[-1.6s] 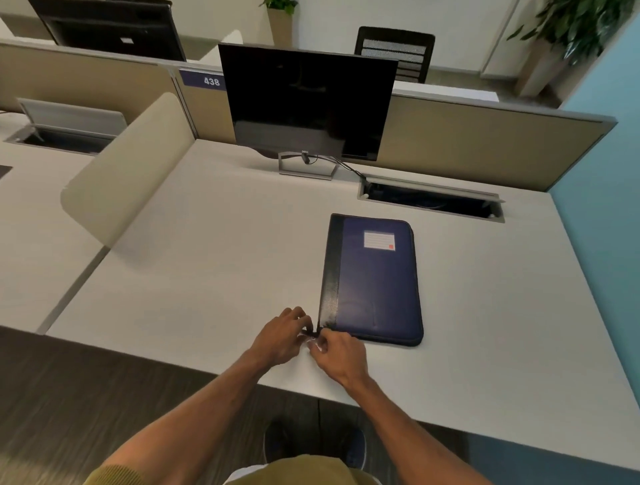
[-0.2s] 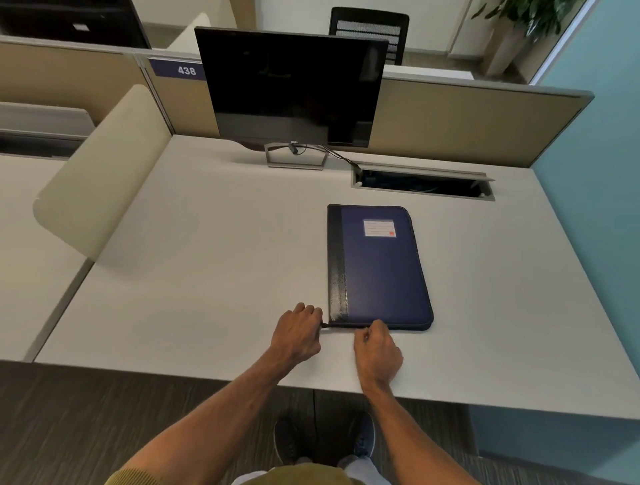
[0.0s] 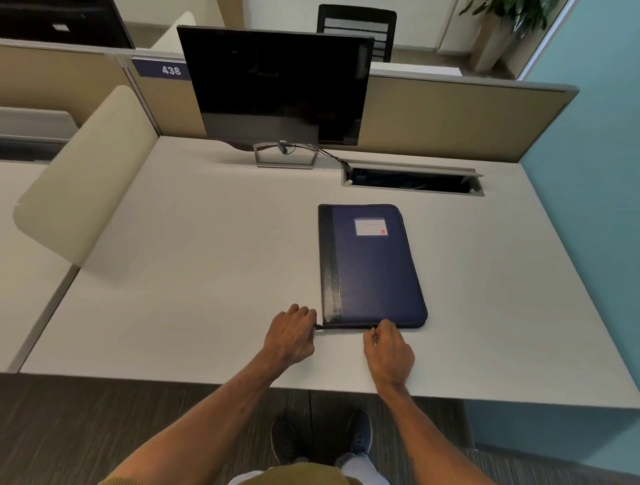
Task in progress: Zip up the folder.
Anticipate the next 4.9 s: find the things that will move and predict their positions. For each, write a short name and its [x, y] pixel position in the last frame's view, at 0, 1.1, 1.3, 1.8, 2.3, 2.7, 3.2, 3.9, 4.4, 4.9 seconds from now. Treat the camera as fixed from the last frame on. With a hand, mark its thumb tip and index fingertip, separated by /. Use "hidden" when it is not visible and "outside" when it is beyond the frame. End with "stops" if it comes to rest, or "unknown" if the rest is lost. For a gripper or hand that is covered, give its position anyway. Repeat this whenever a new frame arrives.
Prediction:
navy blue zip folder: [370, 265] [372, 264] [370, 264] [363, 263] [360, 264] [362, 265] [364, 263] [360, 263] [359, 260] [351, 260]
left hand: [310, 326]/[309, 321] [339, 328]/[345, 291] [331, 323]/[338, 289] [325, 321]/[326, 285] [341, 311]/[304, 309] [363, 314]/[361, 332] [364, 315]/[354, 323] [351, 319]/[345, 330] [370, 252]/[366, 273] [407, 226]/[403, 215]
right hand: [376, 329]/[379, 332] [383, 330]/[384, 335] [406, 333]/[404, 340] [418, 327]/[418, 329] [390, 332]/[390, 331] [391, 330]/[389, 329] [401, 300]/[400, 301] [425, 236]/[424, 238] [423, 228]/[421, 229] [418, 228]/[417, 228]

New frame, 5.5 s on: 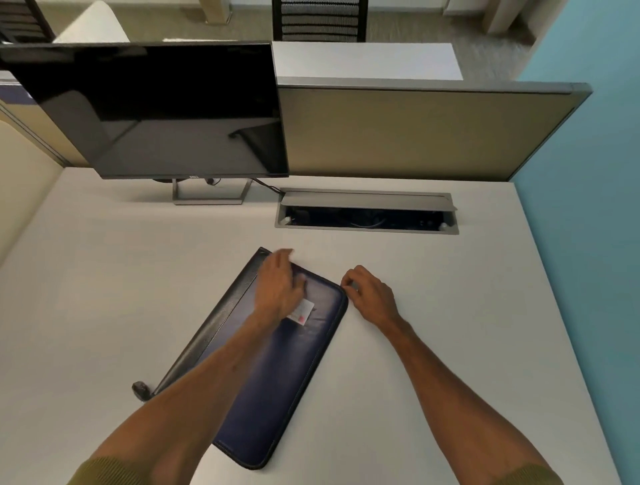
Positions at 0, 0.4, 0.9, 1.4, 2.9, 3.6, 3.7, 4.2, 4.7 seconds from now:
left hand: [301, 275]/[290, 252] [273, 263]/[272, 251] [282, 265]/[277, 256] [345, 282]/[331, 277] [320, 285]/[319, 284] [318, 275]/[310, 270] [317, 276]/[309, 270] [313, 270]/[307, 268] [317, 279]/[319, 273]
right hand: [348, 285]/[348, 285] [339, 275]/[340, 277] [337, 275]/[337, 278] [346, 294]/[348, 293] [320, 300]/[331, 295] [324, 300]/[331, 300] stops

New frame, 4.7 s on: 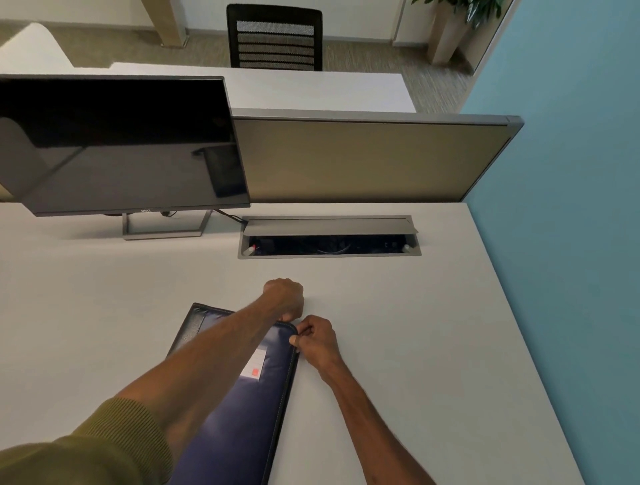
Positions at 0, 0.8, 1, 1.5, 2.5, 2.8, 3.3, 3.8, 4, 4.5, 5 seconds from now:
navy blue zip folder: [216, 410] [211, 413] [184, 431] [175, 448] [169, 460] [173, 457] [173, 450] [172, 448] [171, 451] [166, 461] [159, 471]
left hand: [285, 312]/[286, 304] [279, 308]/[276, 307] [261, 320]/[264, 301] [259, 360]/[261, 340] [271, 413]/[258, 377] [272, 413]/[260, 376] [261, 430]/[257, 387] [259, 438]/[253, 395] [265, 438]/[256, 397] [249, 405]/[243, 386] [170, 411]/[129, 398]
right hand: [292, 338]/[297, 334] [297, 345]/[301, 344] [287, 363]/[292, 362] [278, 354]/[275, 353] [285, 366]/[286, 368] [261, 346]/[261, 347] [226, 320]/[228, 320] [215, 310]/[216, 310] [223, 314]/[221, 309] [268, 343]/[264, 340] [247, 447]/[262, 468]

